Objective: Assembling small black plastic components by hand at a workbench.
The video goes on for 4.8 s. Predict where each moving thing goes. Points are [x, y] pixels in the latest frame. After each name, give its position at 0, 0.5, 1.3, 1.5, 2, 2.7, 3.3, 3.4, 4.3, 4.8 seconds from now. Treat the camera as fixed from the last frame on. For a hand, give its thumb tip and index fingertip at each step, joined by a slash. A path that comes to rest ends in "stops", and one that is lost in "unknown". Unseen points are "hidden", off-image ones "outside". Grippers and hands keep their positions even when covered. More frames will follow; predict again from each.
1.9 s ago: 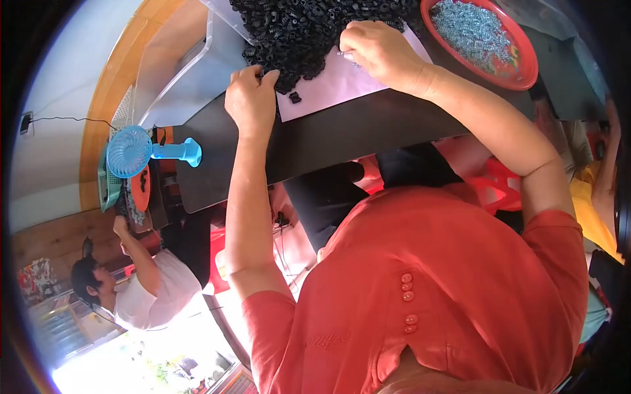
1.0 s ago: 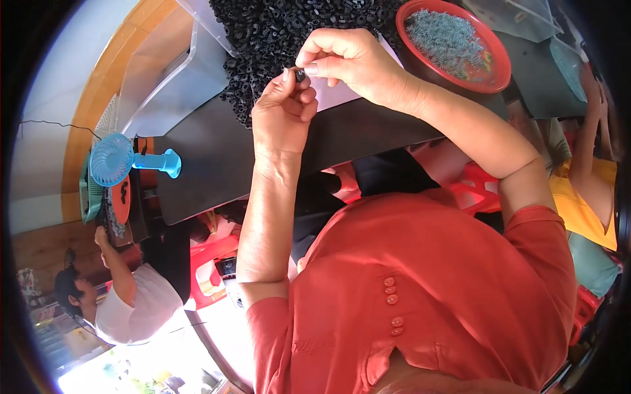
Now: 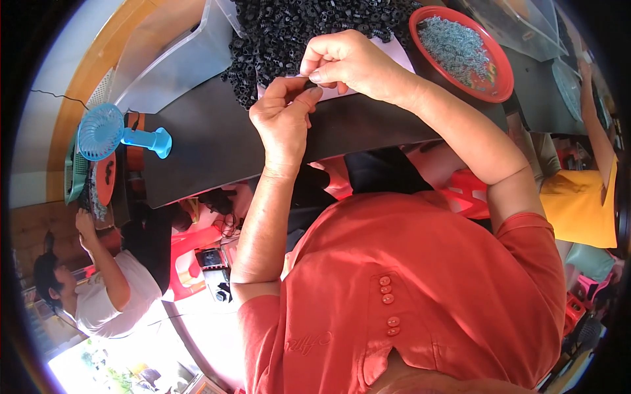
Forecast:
black plastic clip part: [309, 86] [309, 100] [311, 123] [257, 111] [258, 70] [295, 76] [298, 78] [298, 79] [300, 82] [302, 82]
small black plastic piece: hidden [273, 92] [279, 88] [280, 87] [267, 93] [297, 71] [296, 72] [297, 74] [302, 76] [304, 76]
left hand: [316, 89]/[311, 83] [321, 114]/[316, 109] [318, 130]/[312, 124] [261, 113]/[257, 109] [254, 75]/[258, 71] [294, 77]/[295, 73] [297, 79]/[297, 77] [298, 80]/[298, 77] [300, 87]/[299, 78] [302, 87]/[302, 84]
right hand: [313, 77]/[311, 77] [308, 105]/[307, 97] [285, 92]/[285, 85] [282, 85]/[286, 82] [276, 121]/[270, 116] [301, 64]/[300, 68] [301, 69]/[298, 73] [301, 71]/[299, 74] [309, 73]/[304, 69] [315, 71]/[307, 68]

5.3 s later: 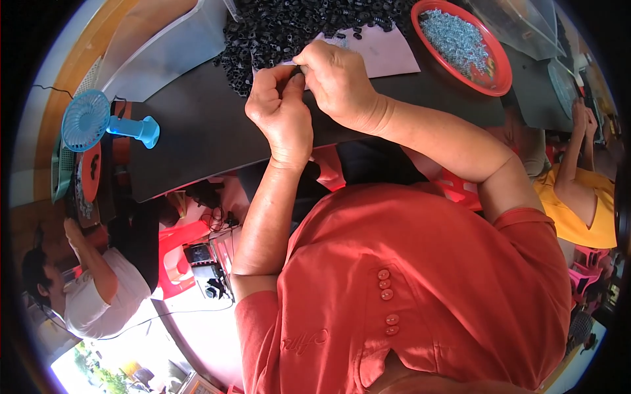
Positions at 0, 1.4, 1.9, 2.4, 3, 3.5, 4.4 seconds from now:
small metal spring: hidden hidden [339, 45] [335, 45] [330, 39] [307, 65] [312, 48]
left hand: [296, 77]/[294, 74] [156, 34]/[159, 33] [317, 55]/[315, 53] [330, 48]/[332, 54] [321, 51]/[319, 56] [269, 79]/[264, 77] [272, 48]/[265, 35]
right hand: [307, 72]/[304, 64] [358, 36]/[354, 32] [348, 51]/[350, 45] [341, 45]/[342, 45] [332, 40]/[337, 44] [313, 63]/[317, 61] [320, 48]/[322, 47]

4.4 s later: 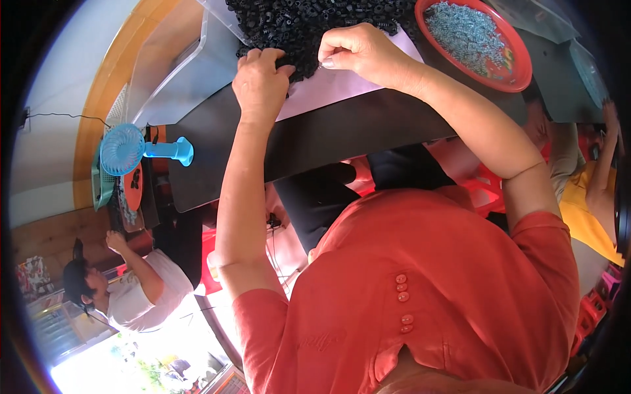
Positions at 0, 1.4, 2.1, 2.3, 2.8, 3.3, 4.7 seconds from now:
small metal spring: [321, 64] [326, 69] [326, 65] [325, 62] [320, 81] hidden hidden
black plastic clip part: hidden hidden [276, 57] [291, 66] [318, 88] [298, 121] [268, 85]
left hand: [286, 66]/[277, 54] [278, 65]/[275, 52] [283, 65]/[276, 57] [290, 68]/[287, 63] [324, 94]/[319, 83] [301, 122]/[300, 116] [262, 90]/[267, 84]
right hand: [329, 63]/[332, 61] [333, 65]/[338, 63] [332, 64]/[336, 62] [332, 59]/[334, 58] [326, 78]/[328, 74] [328, 125]/[297, 107] [290, 129]/[283, 124]

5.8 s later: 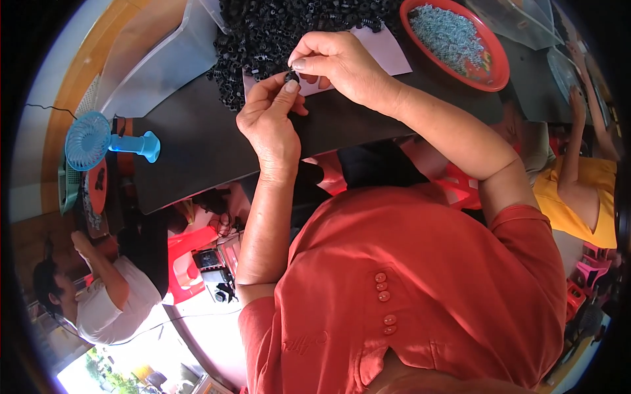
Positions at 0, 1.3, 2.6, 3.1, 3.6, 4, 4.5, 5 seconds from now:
left hand: [289, 80]/[291, 76] [294, 88]/[293, 84] [285, 81]/[287, 78] [286, 94]/[288, 90] [192, 31]/[183, 25] [355, 59]/[348, 50] [357, 48]/[352, 42] [368, 46]/[366, 39]
right hand: [296, 65]/[294, 69] [305, 79]/[304, 74] [304, 84]/[291, 64] [294, 107]/[293, 91] [355, 46]/[357, 43] [368, 38]/[365, 37] [374, 16]/[371, 16] [380, 19]/[373, 16]

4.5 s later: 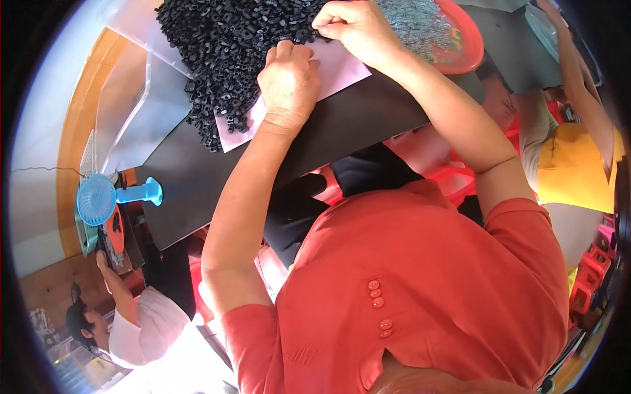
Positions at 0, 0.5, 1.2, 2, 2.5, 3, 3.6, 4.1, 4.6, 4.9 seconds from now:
small metal spring: [317, 30] [323, 29] [260, 76] [269, 91] [267, 78] [259, 84] [257, 87] [262, 91] [263, 97] hidden
black plastic clip part: hidden hidden hidden hidden [242, 84] [263, 95] [260, 96] [269, 99] [270, 102] [264, 119]
left hand: [316, 62]/[310, 57] [325, 57]/[321, 51] [204, 110]/[200, 108] [212, 78]/[207, 71] [245, 89]/[240, 79] [259, 99]/[257, 85] [257, 98]/[253, 86] [270, 103]/[266, 91] [271, 106]/[267, 98] [265, 119]/[261, 116]
right hand: [320, 27]/[318, 27] [327, 27]/[320, 26] [266, 74]/[267, 74] [272, 89]/[276, 90] [272, 77]/[274, 79] [264, 81]/[262, 80] [265, 84]/[266, 79] [267, 86]/[263, 82] [269, 93]/[267, 91] [271, 118]/[257, 115]

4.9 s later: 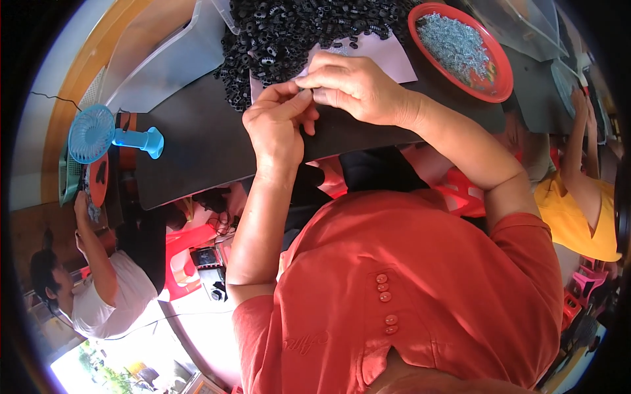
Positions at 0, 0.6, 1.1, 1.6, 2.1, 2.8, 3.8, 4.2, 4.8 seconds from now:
black plastic clip part: [307, 91] [286, 123] [283, 116] [279, 109] [297, 77] [300, 82] [306, 95] [302, 89] [301, 86]
small black plastic piece: hidden hidden hidden [282, 78] [298, 70] [300, 78] stops
left hand: [307, 91]/[303, 87] [292, 127]/[287, 118] unknown
right hand: [317, 91]/[304, 84] [293, 88]/[289, 85] [294, 90]/[286, 87] [286, 74]/[289, 75] [301, 65]/[297, 70] [309, 73]/[304, 72] [313, 88]/[307, 86] [301, 77]/[297, 75] [304, 75]/[300, 78]

